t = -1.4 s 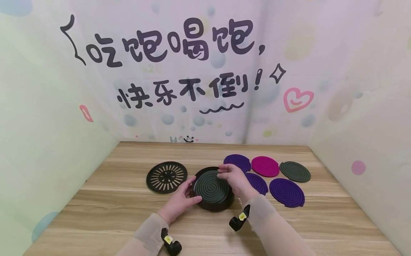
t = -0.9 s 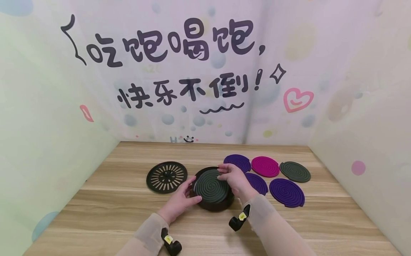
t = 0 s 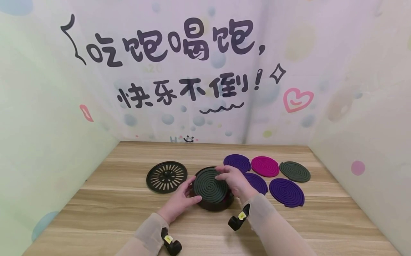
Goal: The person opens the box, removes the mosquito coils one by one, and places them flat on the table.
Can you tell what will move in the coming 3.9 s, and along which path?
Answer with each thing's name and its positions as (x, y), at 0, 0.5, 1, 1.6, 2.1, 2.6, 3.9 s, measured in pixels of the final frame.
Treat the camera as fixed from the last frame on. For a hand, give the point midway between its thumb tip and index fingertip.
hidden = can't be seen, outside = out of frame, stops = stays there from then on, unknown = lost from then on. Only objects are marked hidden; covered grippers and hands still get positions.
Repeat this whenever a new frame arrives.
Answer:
green mosquito coil: (211, 186) (210, 186) (210, 185) (212, 183) (221, 176) (240, 174) hidden
right hand: (214, 174) (214, 174) (213, 175) (216, 173) (228, 167) (247, 167) unknown

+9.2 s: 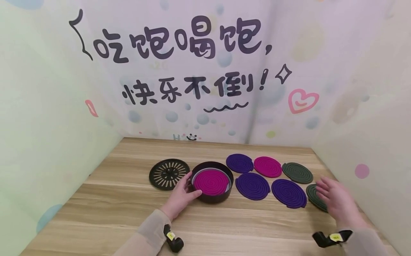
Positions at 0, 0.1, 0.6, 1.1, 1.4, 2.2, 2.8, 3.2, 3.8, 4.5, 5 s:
right hand: (314, 172) (308, 170) (262, 156) (232, 160) (222, 162) (217, 165) (216, 166) (216, 166) (216, 166) (215, 169) (214, 168)

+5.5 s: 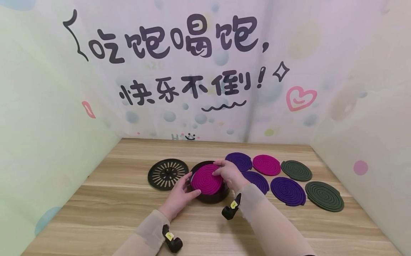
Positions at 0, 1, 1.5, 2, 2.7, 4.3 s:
magenta mosquito coil: (207, 179) (208, 178) (212, 173) (226, 170) (252, 186) (273, 220)
right hand: (212, 169) (214, 167) (219, 163) (234, 161) (258, 175) (277, 207)

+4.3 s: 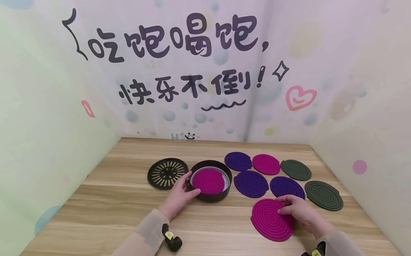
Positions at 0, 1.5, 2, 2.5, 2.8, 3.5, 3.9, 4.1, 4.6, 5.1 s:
magenta mosquito coil: (272, 220) (272, 220) (280, 213) stops
right hand: (276, 206) (278, 206) (275, 195) (241, 168) (224, 162) (212, 167) (212, 169) (212, 169) (213, 169) (215, 165)

